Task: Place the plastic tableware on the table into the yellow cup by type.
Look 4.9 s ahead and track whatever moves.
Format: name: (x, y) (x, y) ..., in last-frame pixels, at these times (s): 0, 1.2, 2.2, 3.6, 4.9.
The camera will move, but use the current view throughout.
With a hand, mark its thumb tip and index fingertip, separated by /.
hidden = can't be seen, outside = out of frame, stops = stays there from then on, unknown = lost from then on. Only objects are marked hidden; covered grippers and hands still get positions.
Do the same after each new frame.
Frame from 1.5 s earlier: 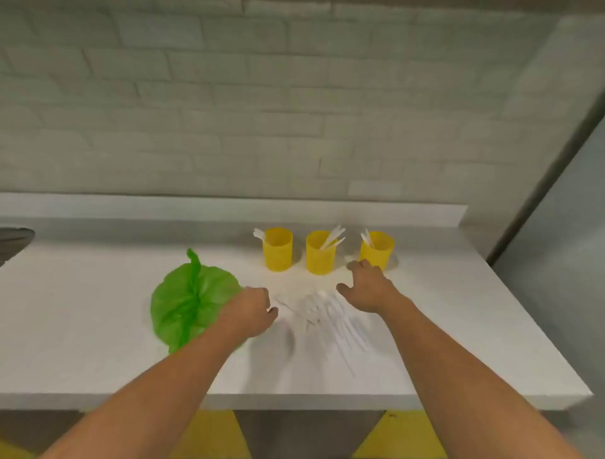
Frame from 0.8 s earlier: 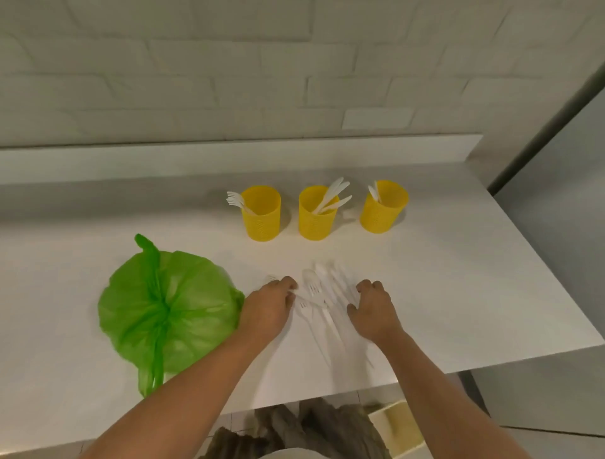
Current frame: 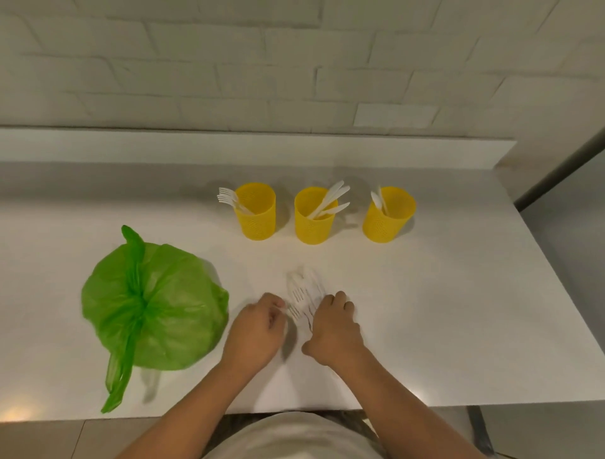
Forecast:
bunch of white plastic cutlery: (306, 298) (305, 255) (285, 192) (267, 191) (258, 199)
left hand: (277, 314)/(284, 307) (268, 263)/(284, 276) (308, 187)/(315, 190) (281, 194)/(295, 187) (275, 200)/(287, 191)
right hand: (304, 344)/(325, 304) (306, 275)/(305, 265) (284, 240)/(284, 238) (298, 200)/(282, 205) (290, 194)/(295, 206)

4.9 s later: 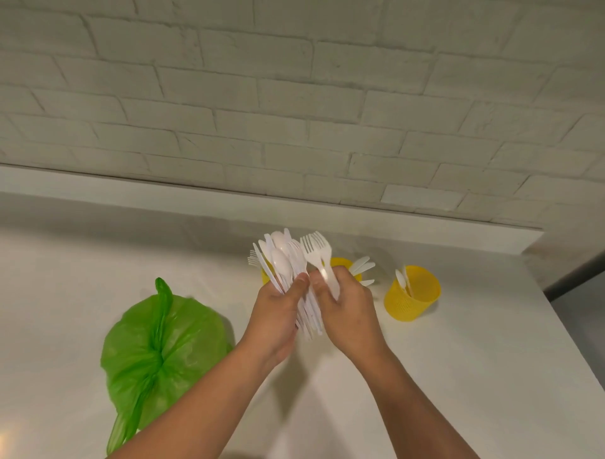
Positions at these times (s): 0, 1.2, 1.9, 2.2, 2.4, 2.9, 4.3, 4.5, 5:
bunch of white plastic cutlery: (288, 274) (224, 275) (230, 265) (230, 263) (232, 262) (254, 265) (265, 274) (262, 272) (257, 268)
bunch of white plastic forks: (321, 260) (324, 269) (276, 237) (275, 239) (267, 247) (282, 250) stops
bunch of white plastic knives: hidden hidden hidden hidden hidden hidden (304, 246) (317, 237) (296, 251)
left hand: (304, 276)/(316, 268) (238, 265)/(246, 266) (254, 259)/(250, 266) (256, 256)/(253, 262) (256, 255)/(254, 262) (270, 270)/(286, 246) (283, 273)/(294, 265) (278, 271)/(284, 257) (253, 242)/(280, 253)
right hand: (319, 272)/(322, 284) (320, 283)/(311, 281) (273, 241)/(280, 246) (269, 240)/(279, 240) (273, 241)/(284, 239) (261, 282)/(268, 284) (290, 261)/(281, 267) (306, 250)/(300, 257) (270, 275)/(280, 275)

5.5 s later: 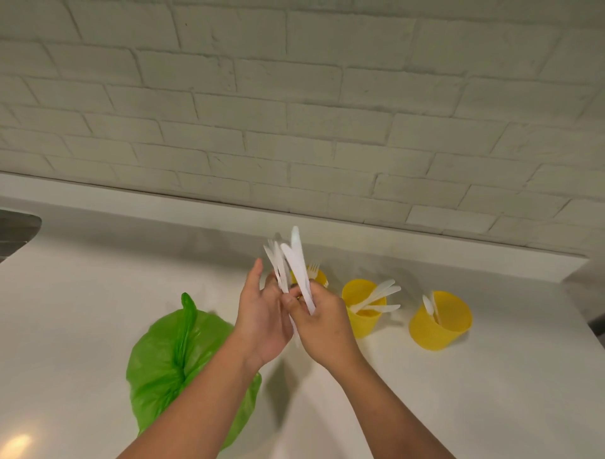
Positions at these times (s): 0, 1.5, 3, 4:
bunch of white plastic cutlery: (279, 273) (304, 270) (308, 277) (314, 284)
bunch of white plastic knives: (300, 270) (351, 265) (339, 271) (343, 287)
left hand: (268, 258)/(309, 262) (307, 278)/(322, 270) (309, 283)/(327, 275) (321, 285)/(336, 282)
right hand: (287, 293)/(288, 300) (328, 278)/(324, 281) (312, 284)/(321, 278) (320, 301)/(320, 303)

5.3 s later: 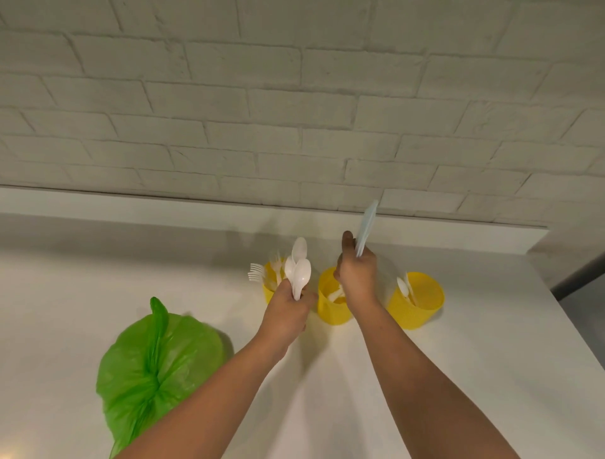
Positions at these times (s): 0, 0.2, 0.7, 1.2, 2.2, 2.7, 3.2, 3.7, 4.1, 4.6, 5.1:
bunch of white plastic cutlery: (298, 274) (304, 275) (301, 276) (299, 268) (330, 287) (358, 273) (409, 278) (453, 280) (472, 272) (422, 282) (414, 283)
bunch of white plastic knives: (364, 235) (356, 238) (342, 256) (334, 277) stops
left hand: (313, 293)/(308, 292) (319, 292)/(315, 287) (316, 291)/(313, 295) (308, 280)/(312, 282) (325, 312)/(337, 320) (340, 286)/(345, 316) (385, 301)/(385, 307) (420, 296)/(425, 300) (413, 311)/(418, 300) (412, 311)/(412, 306) (397, 307)/(397, 304)
right hand: (345, 232)/(346, 258) (343, 240)/(334, 257) (328, 251)/(331, 255) (341, 249)/(340, 235) (328, 274)/(315, 292) (344, 274)/(343, 283) (404, 276)/(398, 282) (452, 276)/(449, 278) (471, 261)/(475, 269) (418, 280)/(427, 275) (422, 277)/(421, 270)

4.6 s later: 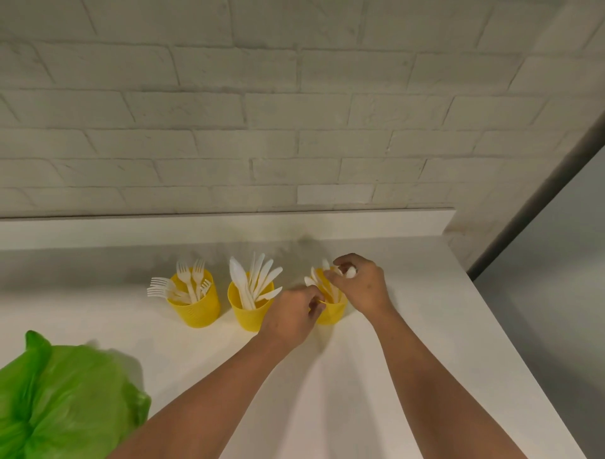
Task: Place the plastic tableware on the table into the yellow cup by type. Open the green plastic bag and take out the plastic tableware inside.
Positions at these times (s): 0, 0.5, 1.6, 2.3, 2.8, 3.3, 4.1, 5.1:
bunch of white plastic cutlery: (337, 274) (320, 275) (316, 284) stops
green plastic bag: (55, 407) (55, 407) (70, 422) (195, 392) (201, 396) (202, 394) (197, 398) (187, 392)
left hand: (322, 304)/(323, 299) (295, 302)/(296, 300) (5, 433)/(10, 407) (144, 419)/(141, 373) (174, 395)/(179, 383) (134, 375)/(144, 372) (131, 378)/(136, 369) (79, 358)/(91, 345)
right hand: (324, 272)/(334, 266) (317, 269)/(314, 262) (61, 420)/(62, 407) (214, 380)/(211, 364) (197, 396)/(203, 393) (225, 369)/(224, 369) (216, 376)/(214, 369) (247, 348)/(239, 351)

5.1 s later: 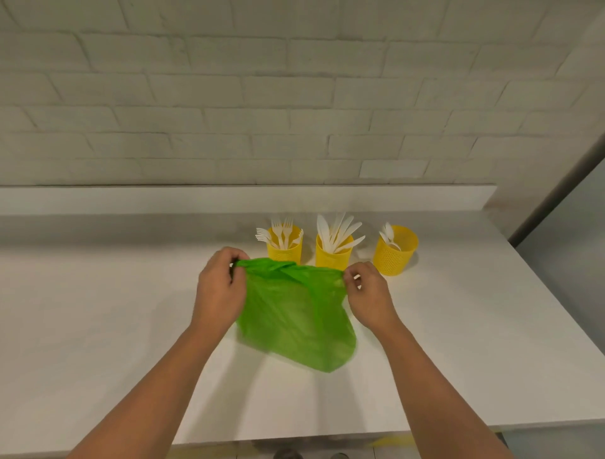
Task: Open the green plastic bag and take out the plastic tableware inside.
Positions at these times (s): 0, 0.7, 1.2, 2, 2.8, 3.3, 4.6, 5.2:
green plastic bag: (296, 312) (297, 306) (297, 314) (294, 313) (289, 319) (290, 318) (286, 342) (290, 335)
left hand: (239, 269)/(247, 259) (250, 255)/(248, 243) (240, 255)/(246, 246) (235, 252)/(229, 259) (230, 263)/(224, 269) (253, 280)/(244, 272) (247, 352)/(228, 317) (243, 323)/(235, 307)
right hand: (347, 276)/(344, 276) (361, 254)/(348, 225) (317, 305)/(327, 276) (360, 274)/(351, 270) (362, 298)/(357, 289) (361, 302)/(349, 293) (344, 339)/(347, 332) (352, 325)/(337, 318)

